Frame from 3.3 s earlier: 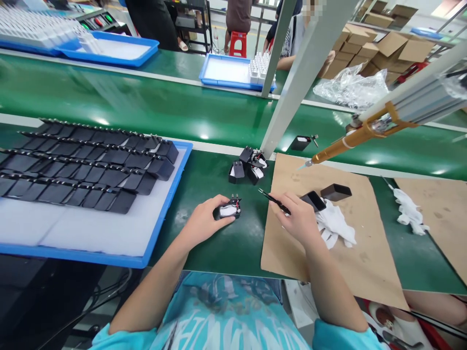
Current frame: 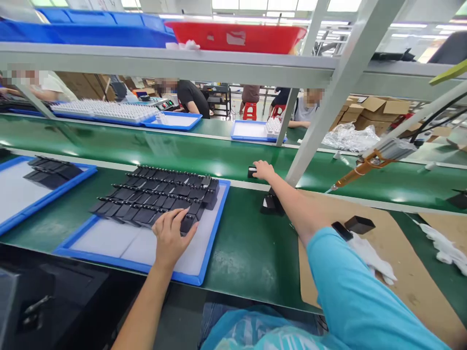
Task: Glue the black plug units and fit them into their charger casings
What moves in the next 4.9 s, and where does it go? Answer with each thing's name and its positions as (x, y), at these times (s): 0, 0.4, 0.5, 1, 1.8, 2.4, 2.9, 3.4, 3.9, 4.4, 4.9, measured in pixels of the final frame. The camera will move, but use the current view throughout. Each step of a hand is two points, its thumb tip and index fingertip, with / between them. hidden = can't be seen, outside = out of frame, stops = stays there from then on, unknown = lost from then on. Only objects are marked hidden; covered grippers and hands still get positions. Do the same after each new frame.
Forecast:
black charger casing with plug unit: (252, 172) (244, 176) (243, 176) (249, 253) (257, 261) (257, 258) (261, 261) (265, 263) (267, 259) (271, 260) (259, 251)
gold and silver glue dispenser: (365, 165) (365, 165) (365, 165) (365, 165) (365, 165) (363, 172) (371, 229) (369, 229) (362, 229) (355, 229) (366, 224)
left hand: (195, 222)/(188, 211) (194, 222)/(191, 213) (189, 222)/(188, 214) (251, 259)/(247, 236) (260, 269)/(258, 252) (261, 264)/(256, 246) (265, 267)/(261, 251) (270, 270)/(266, 253) (269, 266)/(269, 248) (278, 267)/(273, 248) (268, 259)/(263, 240)
right hand: (252, 174)/(253, 167) (246, 180)/(247, 175) (243, 182)/(243, 176) (264, 251)/(255, 238) (318, 218)/(320, 205) (333, 189)/(342, 178) (335, 245)/(314, 225) (334, 245)/(314, 230) (337, 246)/(312, 222) (331, 245)/(307, 227) (348, 244)/(322, 226)

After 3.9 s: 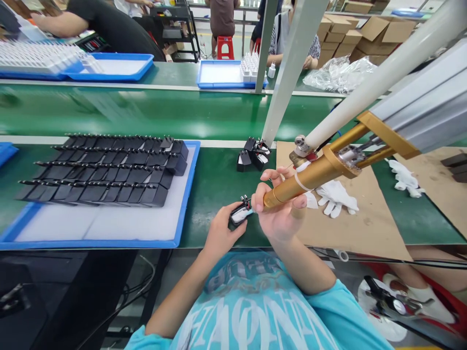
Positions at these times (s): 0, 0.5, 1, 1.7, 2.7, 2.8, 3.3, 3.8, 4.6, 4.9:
black charger casing with plug unit: (239, 215) (243, 216) (231, 210) (238, 211) (221, 214) (219, 213) (172, 180) stops
black charger casing with plug unit: (244, 160) (244, 160) (244, 160) (244, 160) (244, 160) (244, 160) (244, 160) (244, 160) (237, 213) (234, 212)
gold and silver glue dispenser: (328, 165) (321, 164) (333, 159) (349, 157) (345, 160) (347, 158) (348, 160) (359, 159) (354, 158) (347, 159)
left hand: (243, 221)/(242, 205) (251, 220)/(245, 204) (242, 214)/(238, 198) (239, 212)/(245, 197) (216, 199)/(230, 192) (212, 200)/(225, 192) (176, 182)/(169, 169) (245, 171)/(234, 148) (235, 218)/(232, 200) (236, 213)/(232, 199)
right hand: (302, 194)/(279, 172) (295, 194)/(273, 178) (316, 189)/(290, 174) (323, 186)/(302, 172) (326, 187)/(305, 171) (325, 187)/(306, 170) (324, 187)/(307, 170) (329, 189)/(311, 175) (319, 188)/(304, 175) (310, 189)/(297, 171)

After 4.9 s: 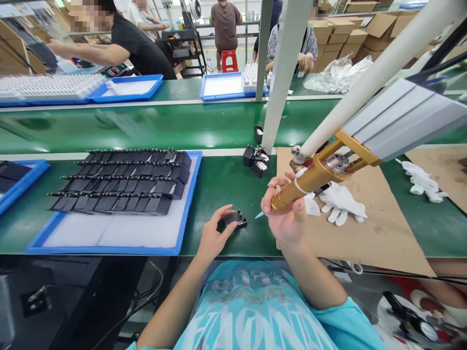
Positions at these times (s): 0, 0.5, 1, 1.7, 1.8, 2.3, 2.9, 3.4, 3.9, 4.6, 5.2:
black charger casing with plug unit: (233, 220) (235, 223) (236, 226) (239, 224) (240, 220) (225, 210) (222, 210) (224, 211) (223, 213) (232, 224) (233, 230)
black charger casing with plug unit: (258, 133) (258, 133) (258, 133) (258, 133) (258, 133) (258, 133) (189, 131) (213, 147) (237, 174) stops
black tweezers: (272, 190) (272, 190) (272, 190) (272, 190) (272, 190) (272, 190) hidden hidden (273, 193) (260, 217) (253, 229)
gold and silver glue dispenser: (321, 171) (309, 174) (304, 177) (279, 181) (282, 175) (331, 137) (322, 114) stops
left hand: (235, 221)/(231, 207) (241, 227)/(236, 215) (242, 230)/(238, 218) (250, 225)/(245, 214) (247, 222)/(243, 210) (231, 214)/(227, 204) (230, 217)/(228, 202) (231, 217)/(228, 200) (231, 217)/(226, 202) (241, 233)/(238, 214) (245, 242)/(242, 219)
right hand: (298, 198)/(287, 180) (290, 199)/(274, 176) (290, 200)/(272, 183) (278, 204)/(262, 188) (283, 202)/(268, 184) (296, 167)/(312, 153) (189, 133)/(194, 125) (212, 146)/(206, 136) (273, 196)/(274, 192) (270, 218)/(258, 214) (255, 229)/(241, 228)

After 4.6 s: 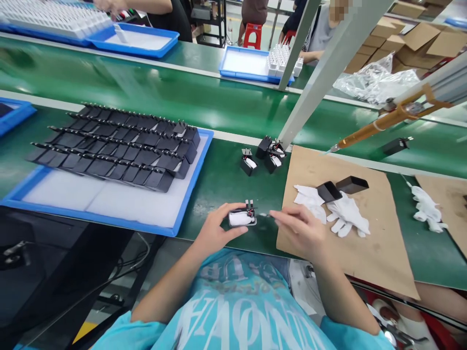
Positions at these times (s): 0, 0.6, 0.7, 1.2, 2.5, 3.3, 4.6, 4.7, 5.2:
black charger casing with plug unit: (242, 218) (243, 225) (243, 225) (243, 231) (225, 208) hidden hidden hidden (233, 213)
black tweezers: (271, 216) (262, 226) (262, 227) (262, 231) (277, 205) stops
left hand: (246, 228)/(246, 207) (251, 239)/(251, 213) (251, 240)/(251, 214) (249, 248)/(252, 221) (232, 207)/(237, 194) (233, 215)/(242, 209) (238, 212)/(242, 211) (237, 212)/(242, 210) (237, 213)/(248, 197)
right hand: (280, 218)/(270, 212) (265, 227)/(251, 224) (264, 227)/(251, 225) (264, 233)/(252, 230) (276, 208)/(269, 202) stops

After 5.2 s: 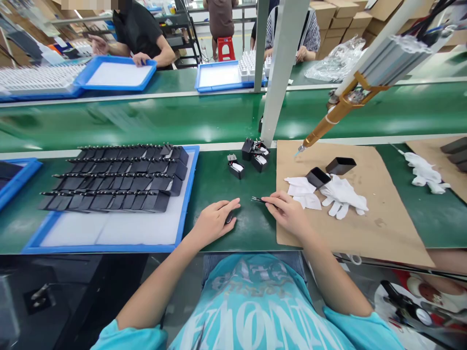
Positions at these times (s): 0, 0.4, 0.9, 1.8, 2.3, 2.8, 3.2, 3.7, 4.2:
black charger casing with plug unit: (229, 218) (224, 213) (222, 215) (119, 234) (39, 222) (47, 222) stops
black charger casing with plug unit: (302, 120) (302, 120) (302, 120) (302, 120) (302, 120) (185, 121) (167, 132) (202, 223) (217, 217)
gold and silver glue dispenser: (341, 109) (341, 109) (341, 109) (341, 109) (341, 109) (341, 109) (341, 109) (341, 109) (344, 98)
left hand: (233, 217)/(240, 199) (212, 193)/(221, 184) (203, 196)/(214, 183) (125, 232)/(83, 220) (61, 214)/(3, 214) (149, 232)/(152, 233) (148, 230)/(150, 237) (235, 224)/(218, 203) (221, 209)/(225, 202)
right hand: (269, 204)/(262, 200) (269, 203)/(262, 200) (268, 204)/(262, 201) (268, 208)/(262, 203) (266, 197)/(263, 191) (193, 127)/(196, 119) (191, 151)/(182, 130) (246, 217)/(239, 186) (339, 115)/(345, 101)

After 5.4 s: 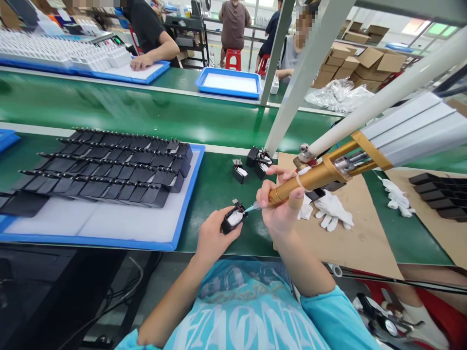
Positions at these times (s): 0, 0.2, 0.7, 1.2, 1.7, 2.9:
black charger casing with plug unit: (233, 220) (231, 219) (237, 216) (228, 215) (235, 213) (247, 219)
gold and silver glue dispenser: (330, 170) (323, 169) (319, 169) (328, 168) (336, 169) (341, 162)
left hand: (237, 224)/(235, 210) (237, 222)/(234, 209) (245, 220)/(241, 205) (233, 219)/(231, 203) (238, 214)/(239, 207) (229, 203)/(236, 197)
right hand: (300, 187)/(284, 178) (301, 188)/(286, 169) (291, 192)/(274, 177) (321, 189)/(289, 170) (323, 188)/(300, 174) (319, 186)/(317, 172)

